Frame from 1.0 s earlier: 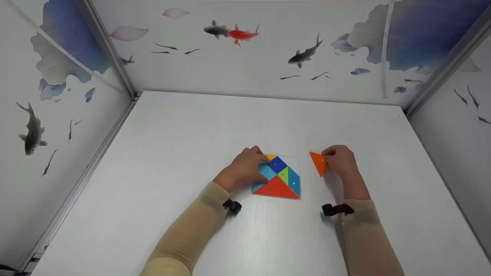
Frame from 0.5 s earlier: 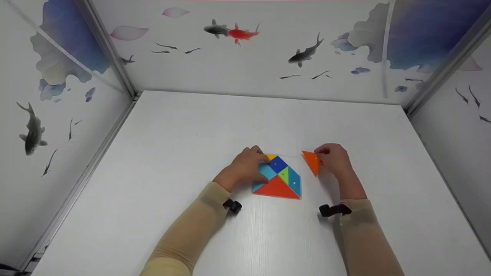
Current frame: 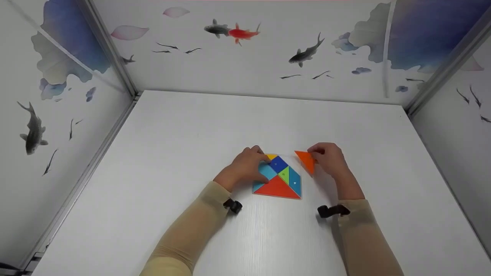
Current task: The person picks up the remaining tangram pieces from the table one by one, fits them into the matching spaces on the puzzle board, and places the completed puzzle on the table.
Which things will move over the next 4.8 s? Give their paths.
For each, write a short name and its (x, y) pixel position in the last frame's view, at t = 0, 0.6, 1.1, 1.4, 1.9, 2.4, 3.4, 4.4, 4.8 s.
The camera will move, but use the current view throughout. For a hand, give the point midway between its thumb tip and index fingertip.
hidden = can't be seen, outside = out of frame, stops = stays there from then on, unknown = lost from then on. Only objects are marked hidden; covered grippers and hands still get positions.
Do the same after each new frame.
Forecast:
orange triangular tangram piece: (307, 160) (298, 162) (295, 160) (295, 159) (292, 160) stops
right hand: (313, 153) (303, 155) (301, 153) (300, 153) (297, 155) (296, 157) stops

